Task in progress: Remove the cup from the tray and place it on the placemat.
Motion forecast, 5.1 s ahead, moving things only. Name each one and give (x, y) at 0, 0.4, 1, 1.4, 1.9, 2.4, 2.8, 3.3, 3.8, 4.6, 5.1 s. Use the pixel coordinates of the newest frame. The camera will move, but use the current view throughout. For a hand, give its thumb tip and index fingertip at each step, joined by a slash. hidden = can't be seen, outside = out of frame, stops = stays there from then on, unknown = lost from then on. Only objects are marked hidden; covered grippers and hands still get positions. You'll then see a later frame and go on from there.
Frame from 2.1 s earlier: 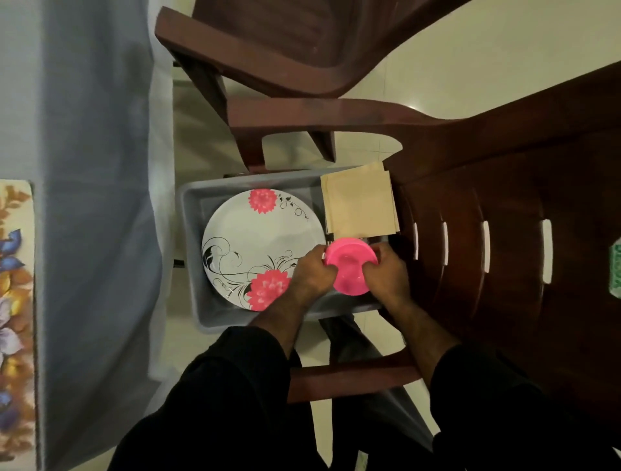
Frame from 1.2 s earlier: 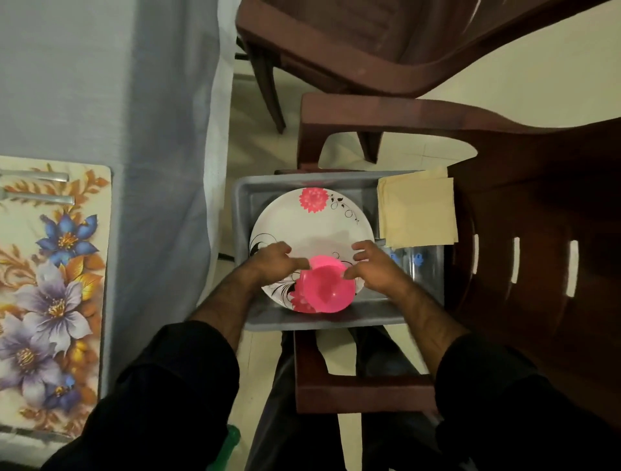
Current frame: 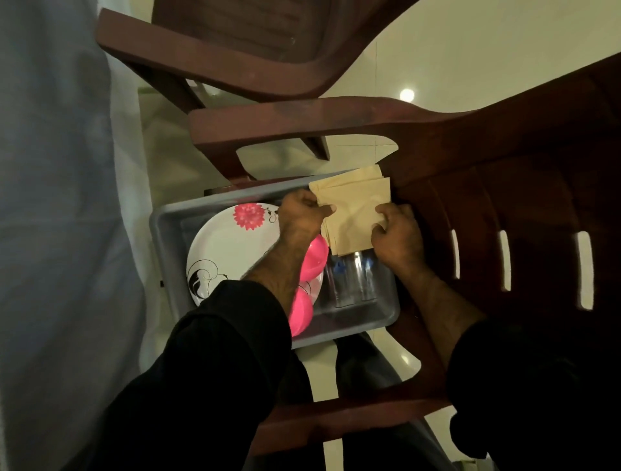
stack of beige napkins: (353, 211) (354, 210) (355, 207) (320, 197) (226, 253) (224, 259) (216, 264) stops
clear glass with blue sticker: hidden hidden hidden hidden (325, 217) (325, 217) (325, 217) (329, 214) (299, 201) (178, 256) outside
clear glass with blue sticker: hidden hidden hidden hidden (352, 214) (352, 214) (352, 214) (354, 211) (356, 218) (288, 231) outside
left hand: (336, 208)/(319, 203) (341, 203)/(321, 196) (342, 202)/(330, 191) (302, 203)/(299, 183) (198, 261)/(194, 241) (183, 260)/(167, 248) (261, 223)/(253, 215) (335, 217)/(324, 195) (302, 207)/(293, 207) (204, 274)/(144, 223) outside
right hand: (377, 226)/(378, 209) (378, 229)/(378, 212) (376, 223)/(391, 197) (336, 210)/(345, 184) (231, 246)/(234, 237) (249, 245)/(249, 231) (350, 240)/(347, 236) (362, 240)/(362, 227) (354, 216)/(355, 189) (288, 264)/(302, 235) outside

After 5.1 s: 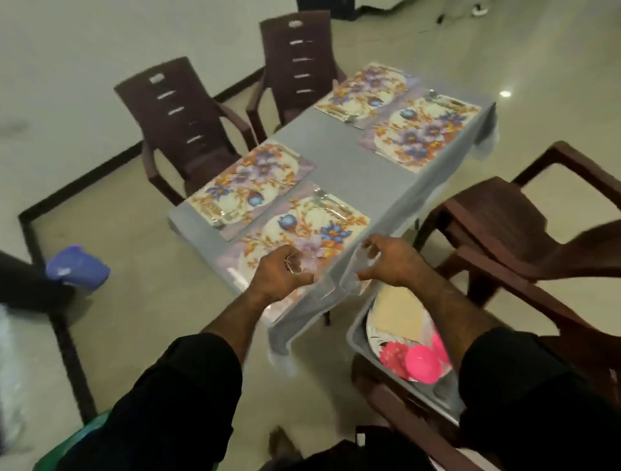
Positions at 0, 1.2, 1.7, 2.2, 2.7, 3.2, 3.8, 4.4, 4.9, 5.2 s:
clear glass with blue sticker: (295, 265) (244, 182) (245, 178) (240, 179) (225, 190) (153, 221) (121, 221) (215, 177) (224, 201) (211, 213)
clear glass with blue sticker: (357, 268) (289, 181) (290, 178) (297, 175) (301, 178) (305, 182) stops
left hand: (318, 281)/(301, 264) (255, 189)/(241, 182) (256, 182)/(243, 178) (252, 183)/(240, 179) (219, 175)/(216, 178) (131, 195)/(160, 212) (89, 195)/(130, 215) (195, 157)/(204, 173) (229, 162)/(230, 178) (223, 177)/(224, 190)
right hand: (354, 278)/(363, 249) (287, 183)/(292, 164) (287, 174)/(286, 156) (290, 177)/(290, 159) (255, 174)/(260, 147) (147, 191)/(162, 197) (126, 208)/(141, 203) (228, 175)/(237, 179) (226, 202)/(245, 211) (209, 211)/(232, 219)

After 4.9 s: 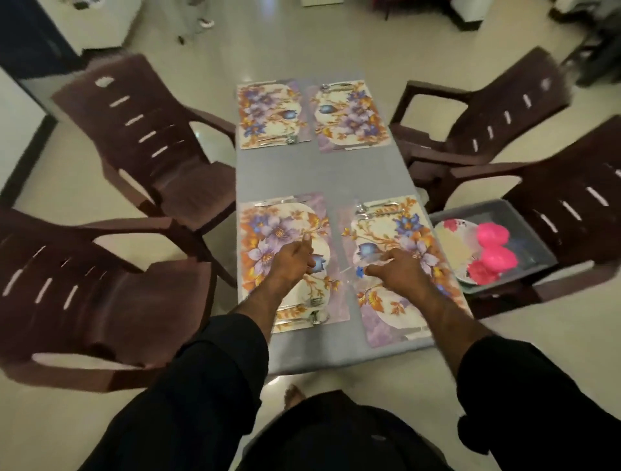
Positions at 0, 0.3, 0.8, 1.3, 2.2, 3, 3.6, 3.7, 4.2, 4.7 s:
clear glass with blue sticker: (351, 275) (357, 296) (342, 296) (329, 296) hidden (349, 302) stops
left hand: (307, 238)/(312, 255) (316, 258)/(318, 271) (302, 251)/(305, 265) (297, 242)/(298, 261) (447, 268)/(441, 270) (546, 271)/(537, 275) (520, 236)/(518, 237) (515, 238)/(513, 239) (526, 242)/(516, 239) (520, 244)/(506, 235)
right hand: (363, 271)/(378, 263) (357, 296)/(381, 281) (332, 302)/(358, 287) (320, 294)/(349, 281) (471, 326)/(508, 318) (596, 315)/(613, 301) (573, 243)/(575, 236) (562, 243)/(563, 237) (533, 239)/(520, 228) (543, 236)/(543, 235)

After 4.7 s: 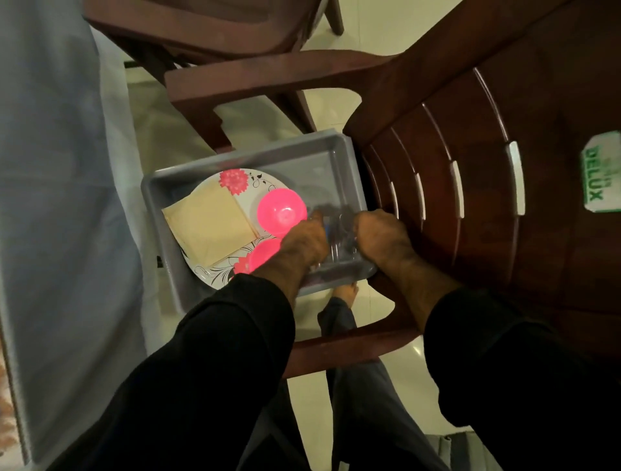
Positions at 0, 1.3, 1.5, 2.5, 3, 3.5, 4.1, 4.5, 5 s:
clear glass with blue sticker: (328, 236) outside outside outside outside outside outside outside outside
clear glass with blue sticker: (351, 233) outside outside outside outside outside outside outside outside
left hand: (319, 241)/(316, 214) outside outside outside outside outside outside outside outside
right hand: (359, 235)/(362, 232) outside outside outside outside outside outside outside outside

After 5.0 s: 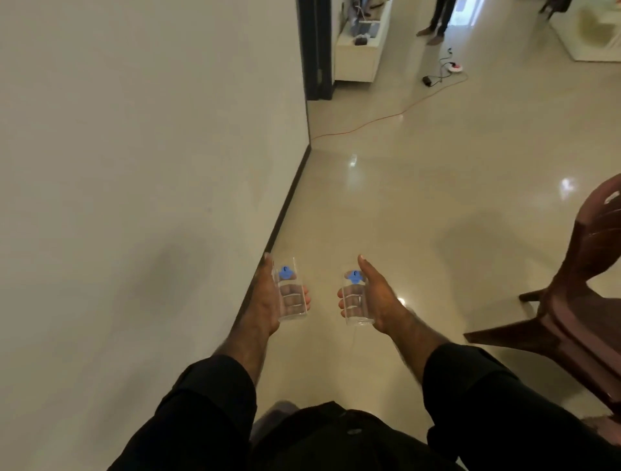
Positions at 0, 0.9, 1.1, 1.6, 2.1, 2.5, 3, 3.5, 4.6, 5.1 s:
clear glass with blue sticker: (290, 288) (422, 147) (457, 126) (534, 101) outside outside outside outside outside outside
clear glass with blue sticker: (356, 294) (460, 177) (494, 156) (558, 137) outside outside outside outside outside outside
left hand: (271, 252)/(295, 280) (430, 121)/(428, 151) (466, 98)/(462, 130) (553, 83)/(538, 108) outside outside outside outside outside outside
right hand: (355, 259)/(342, 288) (482, 151)/(455, 159) (526, 127)/(496, 138) (587, 109)/(558, 120) outside outside outside outside outside outside

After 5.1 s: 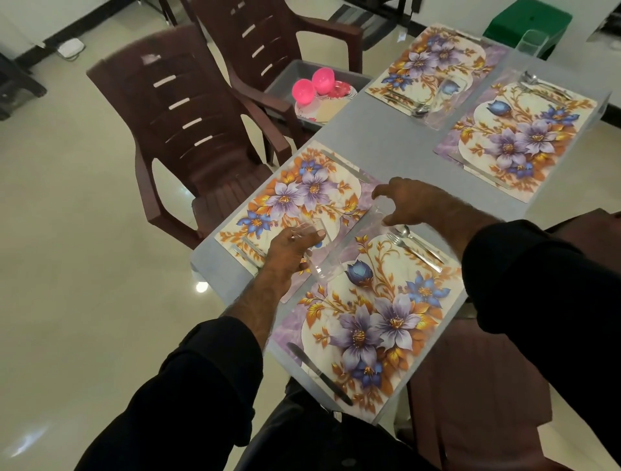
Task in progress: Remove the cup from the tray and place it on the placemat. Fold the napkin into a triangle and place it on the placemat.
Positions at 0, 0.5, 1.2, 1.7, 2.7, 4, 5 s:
clear glass with blue sticker: (321, 255) (273, 265) (143, 258) (242, 242) (241, 254) (178, 272) hidden
left hand: (320, 230)/(312, 232) (252, 219)/(283, 243) (119, 212)/(174, 230) (204, 181)/(225, 213) (260, 176)/(263, 206) (54, 182)/(76, 203) outside/(3, 144)
right hand: (381, 229)/(374, 195) (322, 219)/(332, 200) (206, 231)/(214, 234) (283, 235)/(288, 243) (256, 272)/(257, 276) (85, 220)/(115, 198) (24, 148)/(44, 133)

